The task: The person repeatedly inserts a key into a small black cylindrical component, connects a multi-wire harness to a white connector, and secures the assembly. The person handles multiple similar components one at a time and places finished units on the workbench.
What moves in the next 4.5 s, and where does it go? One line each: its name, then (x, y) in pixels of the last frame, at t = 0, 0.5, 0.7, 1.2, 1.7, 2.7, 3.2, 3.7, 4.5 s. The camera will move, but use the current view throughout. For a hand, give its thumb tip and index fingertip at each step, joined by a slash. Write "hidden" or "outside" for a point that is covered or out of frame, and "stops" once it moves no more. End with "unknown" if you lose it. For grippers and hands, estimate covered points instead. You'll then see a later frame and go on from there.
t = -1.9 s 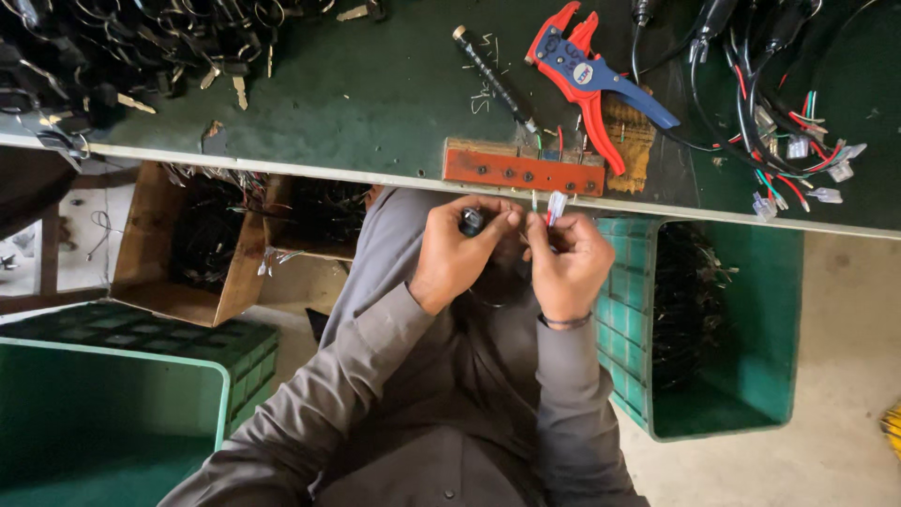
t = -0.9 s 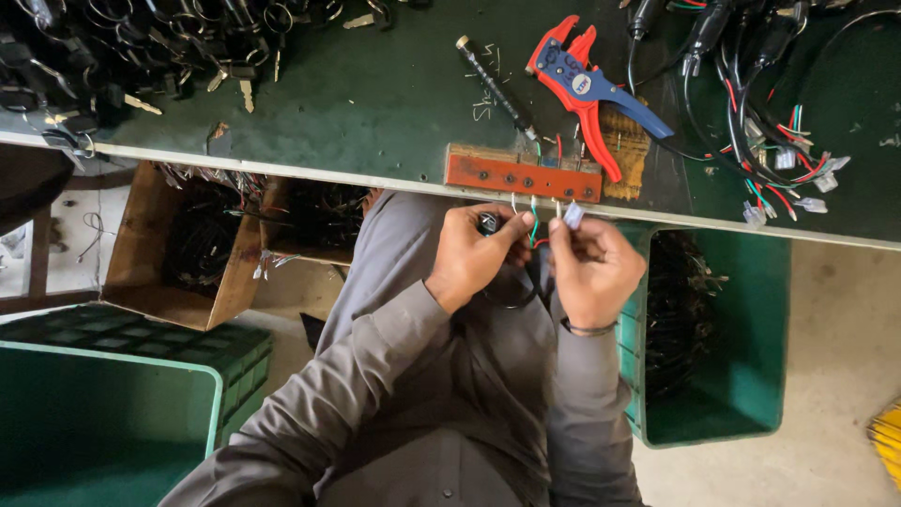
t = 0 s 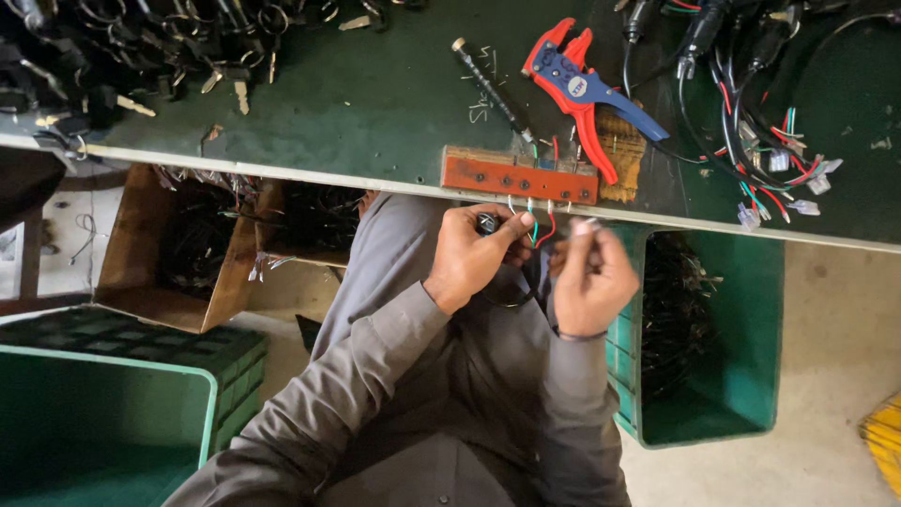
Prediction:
black ignition switch with wire harness: (487, 223) (487, 221) (486, 221) (487, 223) (513, 392) (513, 307) (526, 297) (513, 298) (522, 303)
black-headed keys on a ring: hidden hidden hidden hidden hidden (548, 330) (570, 307) (684, 308) (565, 322)
left hand: (527, 217)/(524, 233) (525, 214)/(526, 230) (529, 213)/(523, 230) (536, 201)/(528, 212) (533, 431)/(563, 389) (521, 345)/(536, 312) (548, 335)/(559, 298) (534, 328)/(553, 297) (533, 332)/(562, 301)
right hand: (577, 227)/(569, 225) (568, 209)/(557, 220) (565, 217)/(556, 219) (530, 226)/(524, 220) (544, 211)/(535, 211) (557, 342)/(559, 320) (558, 321)/(578, 287) (694, 312)/(683, 303) (569, 324)/(574, 311)

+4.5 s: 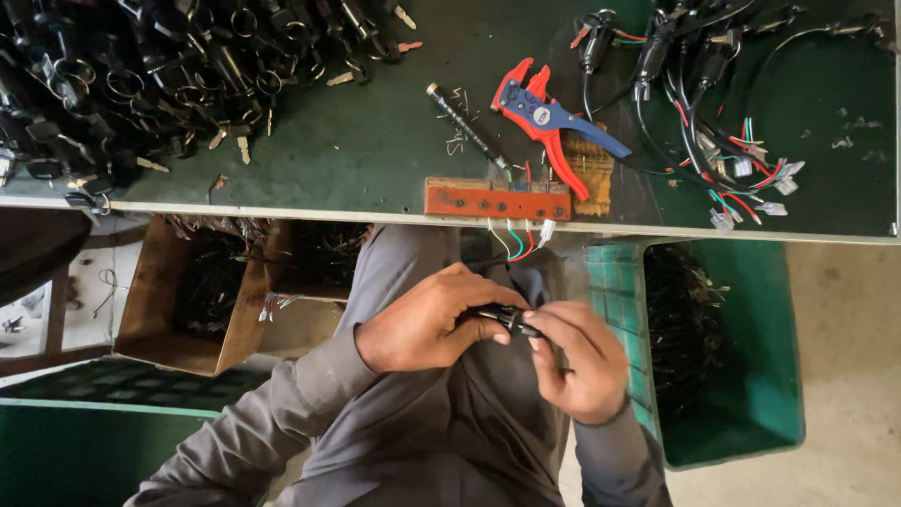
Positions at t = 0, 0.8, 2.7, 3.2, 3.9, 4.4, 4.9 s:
black ignition switch with wire harness: (498, 315) (509, 343) (664, 77) stops
black ignition switch with wire harness: hidden hidden hidden hidden hidden (412, 272) (461, 288)
black-headed keys on a ring: (531, 327) (546, 357) hidden hidden hidden hidden hidden
left hand: (499, 338)/(524, 307) (518, 374)/(539, 326) unknown
right hand: (536, 330)/(537, 316) (537, 231)/(528, 233) (519, 307)/(512, 295) (529, 324)/(525, 312) (551, 317)/(549, 304) (599, 293)/(573, 294) (517, 312)/(513, 299)

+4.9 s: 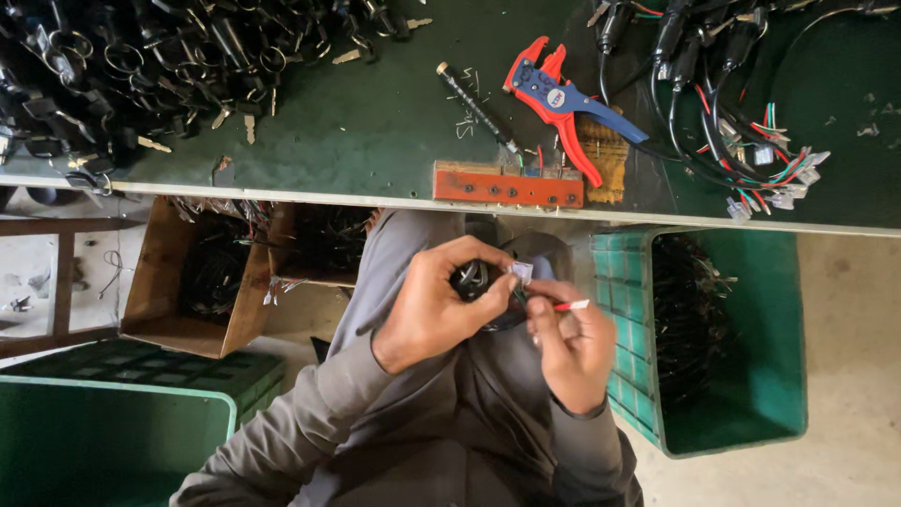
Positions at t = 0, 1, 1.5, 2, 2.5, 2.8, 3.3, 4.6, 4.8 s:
black ignition switch with wire harness: (473, 279) (485, 379) (473, 310) (454, 242) (459, 238) (455, 230) (467, 241) (474, 232) (472, 230)
left hand: (510, 281)/(511, 268) (543, 406)/(534, 385) (522, 315)/(519, 307) (491, 230)/(492, 231) (494, 226)/(495, 233) (492, 219)/(493, 223) (506, 228)/(509, 241) (511, 221)/(514, 237) (510, 218)/(512, 234)
right hand: (530, 306)/(526, 291) (554, 402)/(554, 386) (535, 328)/(539, 314) (519, 233)/(528, 238) (515, 226)/(522, 227) (529, 230)/(528, 218) (526, 234)/(529, 241) (563, 221)/(562, 218) (542, 241)/(531, 241)

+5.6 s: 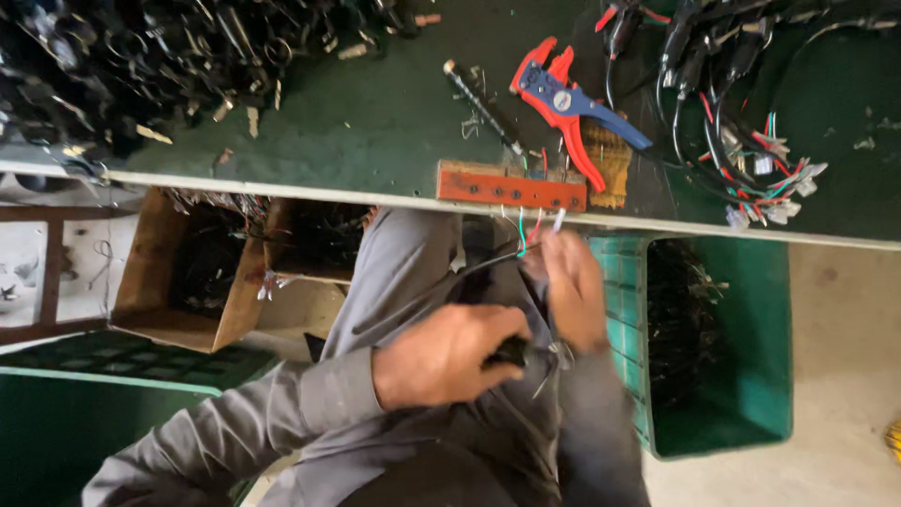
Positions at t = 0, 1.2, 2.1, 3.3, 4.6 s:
black ignition switch with wire harness: (507, 352) (511, 320) (505, 353) (495, 336) (531, 335)
black-headed keys on a ring: (555, 358) (546, 327) (536, 357) (525, 337) (575, 339)
left hand: (518, 379)/(527, 334) (497, 339)/(506, 317) (509, 379)/(521, 338) (500, 360)/(511, 325) (538, 359)/(539, 325)
right hand: (549, 245)/(530, 251) (526, 336)/(532, 311) (532, 223)/(527, 225) (538, 288)/(534, 275) (593, 347)/(591, 328)

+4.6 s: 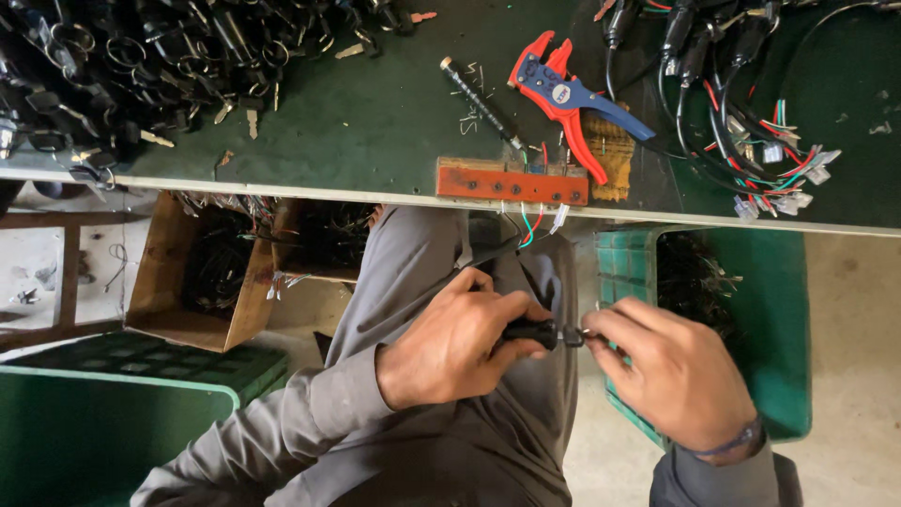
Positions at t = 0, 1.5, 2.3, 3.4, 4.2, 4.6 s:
black ignition switch with wire harness: (529, 334) (531, 346) (493, 307) (513, 338) (524, 359) (468, 375)
black-headed keys on a ring: (576, 337) (567, 369) (593, 364) (548, 348) (584, 404) (531, 391)
left hand: (536, 358)/(538, 323) (533, 376)/(547, 345) (488, 320)/(511, 302) (509, 356)/(525, 322) (527, 398)/(548, 365) (475, 409)/(485, 364)
right hand: (594, 345)/(592, 326) (585, 389)/(577, 359) (598, 352)/(600, 330) (538, 347)/(537, 329) (559, 398)/(573, 384) (539, 397)/(540, 337)

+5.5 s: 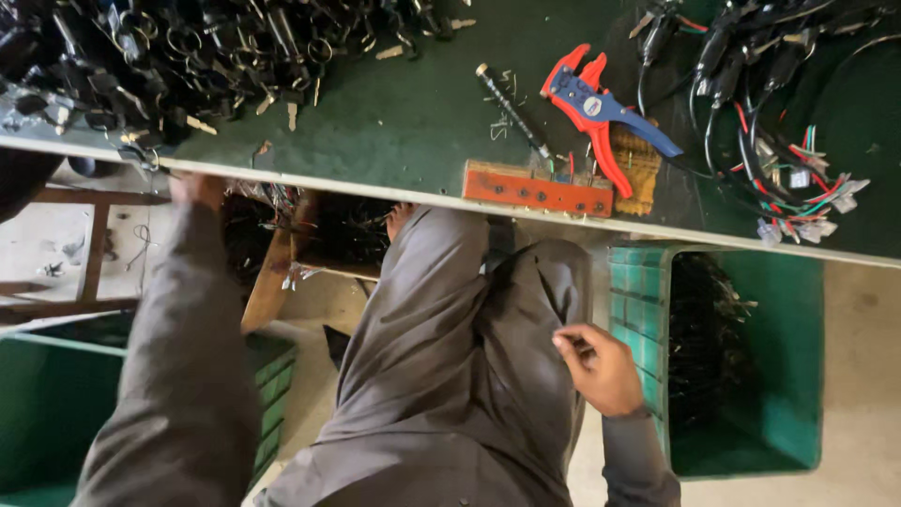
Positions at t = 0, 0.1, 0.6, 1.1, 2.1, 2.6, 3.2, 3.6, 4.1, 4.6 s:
black ignition switch with wire harness: hidden hidden hidden hidden (499, 291) (484, 305) (479, 301) (481, 288) (478, 244) (481, 240)
left hand: (290, 180)/(295, 188) (294, 187)/(297, 195) (350, 151)/(345, 151) (450, 225)/(452, 211) (539, 299)/(537, 278) (530, 311)/(535, 294) (525, 308)/(526, 294) (528, 295)/(528, 291) (515, 237)/(518, 236) (517, 231)/(519, 235)
right hand: (559, 341)/(561, 335) (568, 340)/(570, 334) (561, 337)/(561, 332) (575, 336)/(576, 333) (556, 320)/(533, 315) (539, 323)/(533, 326) (536, 322)/(540, 318) (529, 302)/(527, 304) (543, 237)/(548, 239) (551, 238)/(555, 233)

